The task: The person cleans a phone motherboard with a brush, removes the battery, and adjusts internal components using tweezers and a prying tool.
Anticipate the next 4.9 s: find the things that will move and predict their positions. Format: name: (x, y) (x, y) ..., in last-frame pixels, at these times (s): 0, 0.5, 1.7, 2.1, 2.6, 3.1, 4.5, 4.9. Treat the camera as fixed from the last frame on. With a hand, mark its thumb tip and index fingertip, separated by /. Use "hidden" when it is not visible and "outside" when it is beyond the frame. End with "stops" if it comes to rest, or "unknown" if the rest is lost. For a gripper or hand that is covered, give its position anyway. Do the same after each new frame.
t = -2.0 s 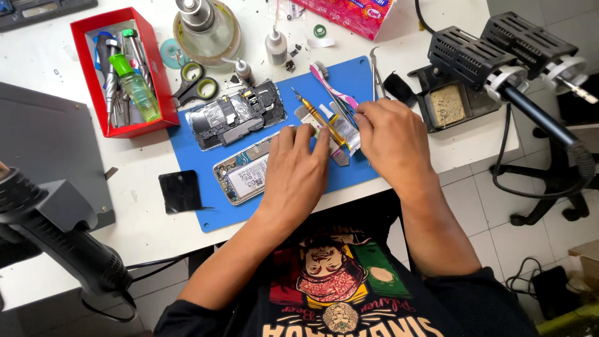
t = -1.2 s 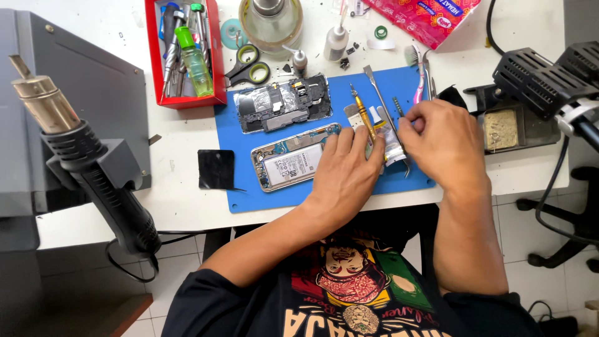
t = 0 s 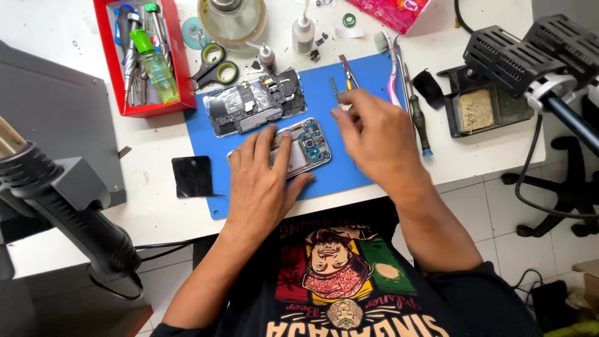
opened phone with battery and motherboard: (281, 154) (278, 155) (256, 169) (256, 169) (256, 169) (256, 169) (283, 156) (279, 162)
black phone midframe cover: (255, 102) (255, 102) (255, 102) (256, 107) (266, 137) (266, 144) (255, 103) (255, 103)
green metal tweezers: (339, 100) (330, 108) (335, 129) stops
left hand: (312, 174)/(290, 137) (305, 175)/(283, 135) (248, 148)/(218, 126) (241, 142)/(200, 115) (232, 146)/(195, 121) (224, 152)/(189, 127) (305, 179)/(279, 132) (302, 183)/(275, 121)
right hand: (338, 103)/(347, 99) (332, 119)/(341, 118) (299, 115)/(298, 64) (297, 125)/(296, 74) (308, 153)/(307, 108) (306, 160)/(309, 116) (332, 105)/(330, 81) (333, 109)/(320, 103)

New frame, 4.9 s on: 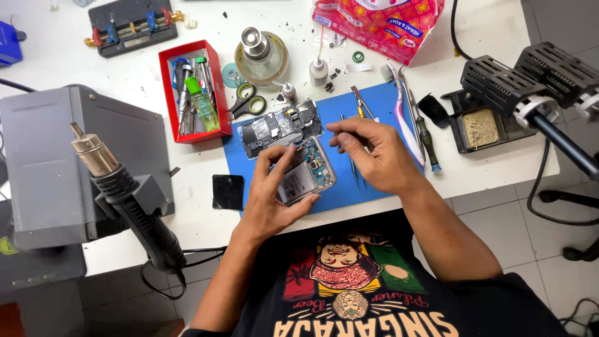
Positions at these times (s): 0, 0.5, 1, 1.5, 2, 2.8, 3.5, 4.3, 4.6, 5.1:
opened phone with battery and motherboard: (298, 176) (289, 177) (294, 178) (304, 174) (300, 172) (296, 171) (290, 175) (281, 178) (279, 174) (281, 172)
green metal tweezers: (352, 154) (352, 154) (352, 154) (352, 154) (352, 154) (352, 154) (341, 144) (356, 115) (364, 106) (357, 118)
left hand: (319, 194)/(295, 144) (306, 195)/(287, 147) (304, 197)/(301, 153) (297, 187)/(312, 159) (297, 186)/(312, 160) (301, 184)/(313, 160) (300, 185)/(310, 160) (292, 184)/(304, 159) stops
right hand: (343, 132)/(332, 128) (322, 153)/(305, 140) (313, 172)/(304, 163) (317, 173)/(313, 156) (350, 151)/(343, 144) (365, 140)/(369, 125) (347, 166)/(353, 152) (350, 129)/(352, 129) (351, 130)/(367, 108) (343, 141)/(354, 122)

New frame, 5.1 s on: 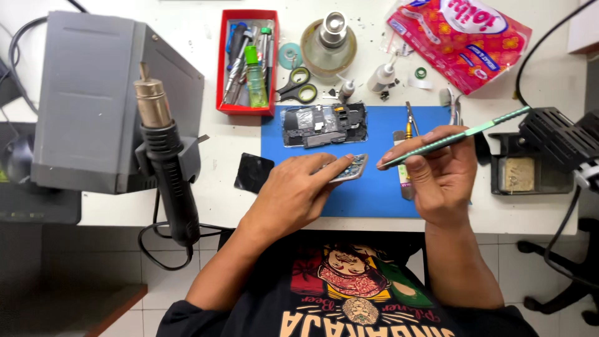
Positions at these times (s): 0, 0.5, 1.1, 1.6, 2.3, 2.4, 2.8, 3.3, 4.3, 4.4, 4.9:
opened phone with battery and motherboard: (335, 169) (333, 170) (332, 168) (333, 169) (333, 170) (332, 170) (333, 160) (337, 167) (342, 161) (336, 158) (317, 161)
green metal tweezers: (456, 138) (456, 135) (447, 134) (450, 140) (450, 148) (449, 148) (450, 144) (398, 164) (418, 156) (428, 155) (406, 186)
left hand: (332, 184)/(352, 158) (335, 176)/(350, 159) (334, 173)/(348, 157) (335, 174)/(348, 158) (337, 175)/(350, 158) (337, 174)/(350, 157) (331, 167)/(346, 151) (336, 174)/(346, 157) (336, 172)/(348, 151) (333, 169)/(348, 149) (325, 169)/(353, 153)
right hand: (414, 154)/(429, 138) (393, 156)/(411, 143) (384, 151)/(399, 140) (383, 156)/(400, 145) (380, 156)/(398, 150) (380, 156)/(397, 150) (404, 146)/(410, 145) (368, 161)/(363, 156) (380, 152)/(376, 158) (387, 153)/(380, 152) (378, 171)/(372, 176)

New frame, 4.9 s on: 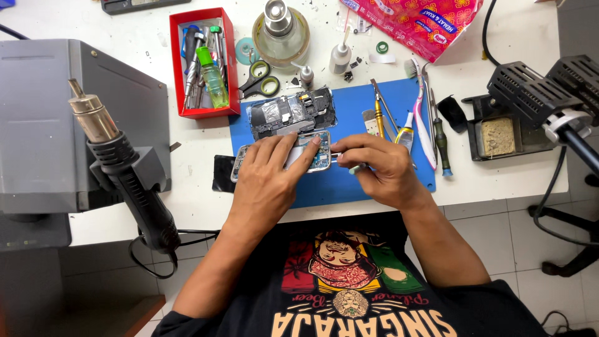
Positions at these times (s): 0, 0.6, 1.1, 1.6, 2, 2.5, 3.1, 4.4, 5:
opened phone with battery and motherboard: (284, 154) (285, 164) (286, 166) (291, 166) (300, 166) (301, 166) (301, 159) stops
green metal tweezers: (358, 168) (374, 111) (338, 101) (353, 104) (360, 102) (381, 122) (373, 162) (378, 148) (378, 149)
small SIM card tray: (336, 156) (341, 124) (330, 120) (325, 116) stops
left hand: (294, 161)/(318, 141) (291, 168)/(313, 147) (299, 170)/(318, 158) (303, 173)/(323, 156) (315, 182)/(315, 150) (328, 187)/(314, 148) (328, 172)/(312, 135) (335, 176)/(325, 178) (328, 147)/(330, 137)
right hand: (345, 156)/(336, 163) (352, 119)/(354, 120) (345, 110)/(341, 110) (344, 117)/(342, 114) (358, 116)/(344, 118) (357, 132)/(355, 122) (348, 156)/(359, 150) (357, 140)/(362, 139) (358, 141)/(362, 136)

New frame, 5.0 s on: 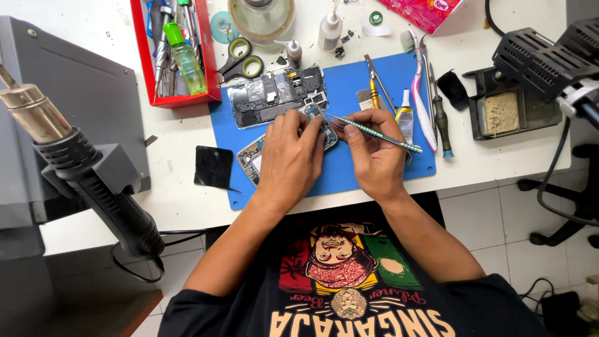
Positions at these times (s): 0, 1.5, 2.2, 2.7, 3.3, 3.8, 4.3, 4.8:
green metal tweezers: (374, 133) (370, 142) (365, 152) (363, 153) (362, 154) (364, 154) (355, 146) (354, 148)
left hand: (320, 133)/(321, 122) (317, 148)/(320, 138) (316, 153)/(311, 137) stops
right hand: (352, 125)/(356, 119) (346, 131)/(350, 129) (338, 138)/(344, 138) (334, 137)/(339, 138) (332, 138)/(338, 139) (333, 136)/(338, 138) (325, 128)/(328, 127) (325, 131)/(328, 130)

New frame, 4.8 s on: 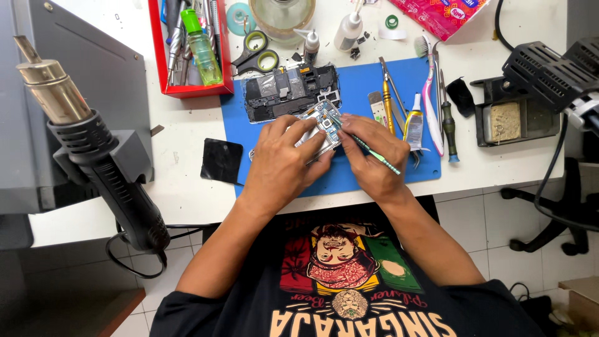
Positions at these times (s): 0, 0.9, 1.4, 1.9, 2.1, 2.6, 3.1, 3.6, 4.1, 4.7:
opened phone with battery and motherboard: (301, 139) (302, 138) (299, 146) (301, 149) (315, 148) (316, 150) (315, 149) (316, 150) (312, 150) (313, 153)
green metal tweezers: (368, 148) (372, 142) (367, 126) (386, 129) (392, 130) (376, 141) (350, 155) (351, 141) (347, 141) (372, 132)
left hand: (330, 150)/(325, 135) (332, 151)/(325, 137) (325, 160)/(322, 144) (310, 167)/(299, 131) (322, 170)/(311, 121) (293, 184)/(275, 136) (295, 180)/(286, 142) (297, 177)/(288, 138) (297, 177)/(286, 134) (296, 179)/(287, 115)
right hand: (339, 131)/(342, 129) (344, 126)/(349, 123) (338, 117)/(344, 110) (356, 119)/(361, 115) (361, 125)/(368, 116) (350, 139)/(353, 127) (322, 149)/(325, 142) (323, 137)/(324, 128) (321, 143)/(318, 134) (341, 134)/(341, 126)

